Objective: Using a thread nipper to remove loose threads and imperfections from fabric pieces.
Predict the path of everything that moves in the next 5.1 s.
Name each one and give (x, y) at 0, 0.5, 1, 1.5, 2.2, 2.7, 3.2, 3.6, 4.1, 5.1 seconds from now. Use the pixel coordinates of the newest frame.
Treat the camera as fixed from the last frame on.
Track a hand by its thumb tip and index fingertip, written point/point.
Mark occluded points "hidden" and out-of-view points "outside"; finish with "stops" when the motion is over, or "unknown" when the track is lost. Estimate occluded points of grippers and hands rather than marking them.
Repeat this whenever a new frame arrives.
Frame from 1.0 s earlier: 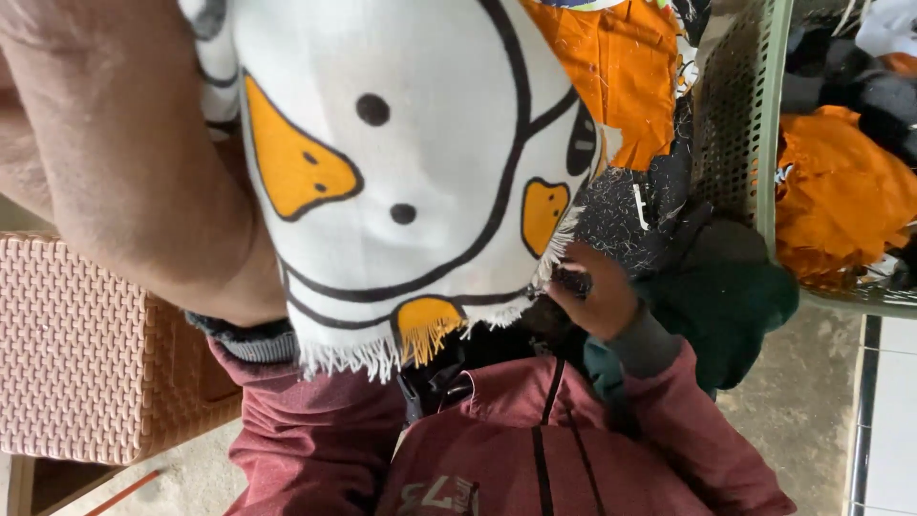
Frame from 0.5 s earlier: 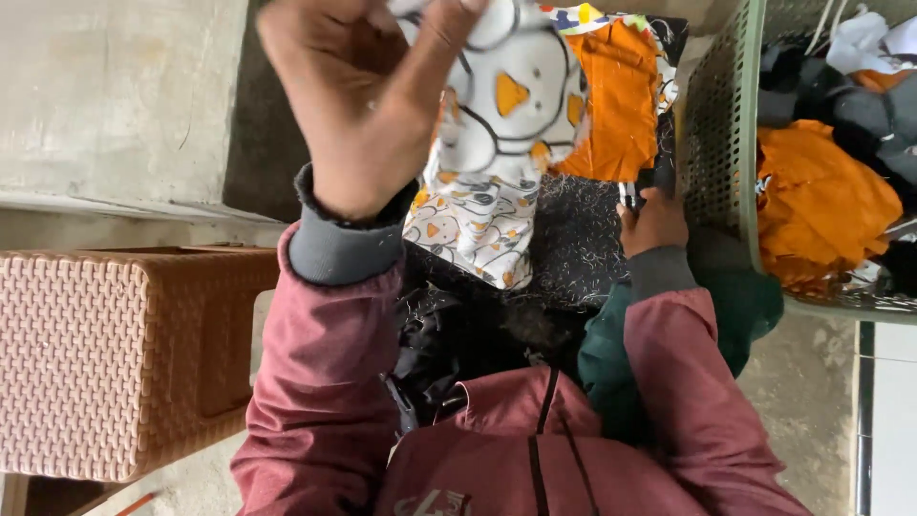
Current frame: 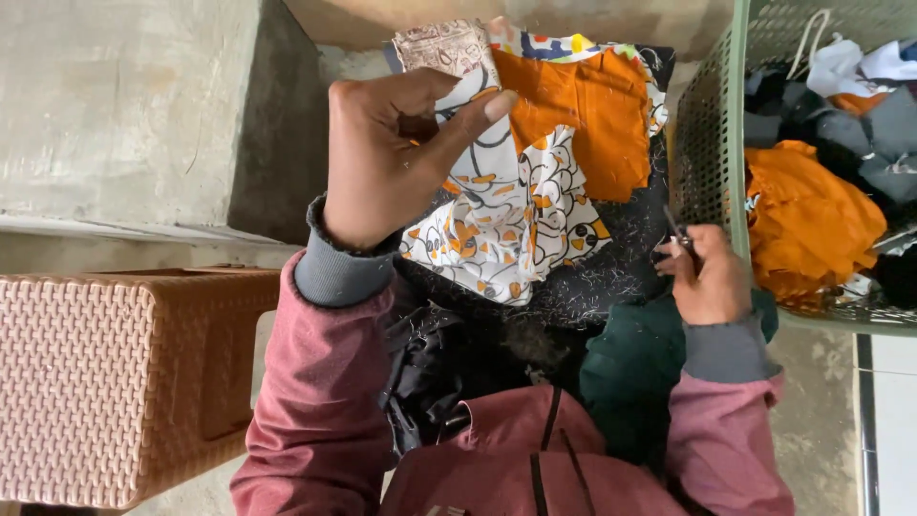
white duck-print fabric piece: (487, 201) (467, 218) (493, 226) (486, 271) (458, 219) (496, 202) (506, 180) (510, 148) (505, 136) (503, 246)
black thread nipper: (681, 238) (573, 241) (611, 256) (627, 309) (583, 217) (615, 178) (623, 141) (610, 170) (625, 157) (627, 204)
left hand: (500, 99)/(403, 145) (501, 140)/(437, 188) (488, 169)/(415, 208) (485, 200)/(422, 249) (527, 274)/(529, 274) (490, 237)/(507, 226) (519, 152)/(482, 196) (521, 127)/(482, 171) (517, 133)/(462, 171) (513, 212)/(555, 187)
right hand: (670, 247)/(684, 239) (519, 240)/(561, 191) (571, 248)/(570, 251) (583, 286)/(590, 303) (548, 215)/(557, 254) (547, 175)/(555, 199) (557, 137)/(561, 148) (546, 172)/(561, 153) (583, 157)/(563, 147) (564, 232)/(575, 239)

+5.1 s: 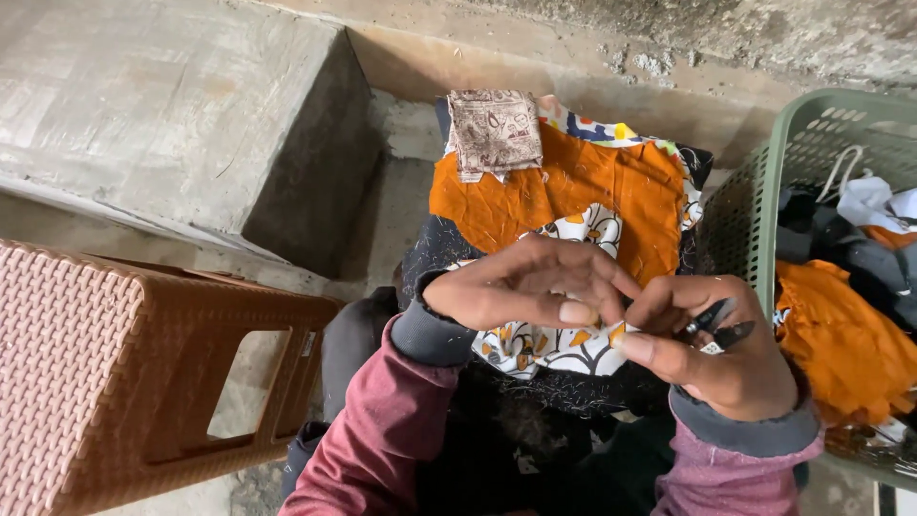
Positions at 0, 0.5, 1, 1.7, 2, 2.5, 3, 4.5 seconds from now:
white duck-print fabric piece: (559, 344) (563, 307) (563, 295) (569, 293) (562, 288) (565, 290) (560, 294) (552, 289)
black thread nipper: (716, 328) (718, 327) (730, 331) (728, 326) (742, 319) (719, 319) (707, 316) (699, 351)
left hand: (589, 314)/(638, 293) (598, 339)/(593, 329) (599, 296)/(591, 294) (605, 295)/(599, 291) (600, 289)/(593, 290) (601, 286)/(591, 296) (594, 276)/(587, 278) (586, 280)/(589, 251)
right hand: (628, 340)/(636, 350) (625, 326)/(624, 337) (651, 309)/(642, 282) (643, 291)/(641, 293) (660, 283)/(654, 288) (639, 287)/(636, 280) (634, 288)/(629, 276) (625, 343)/(616, 328)

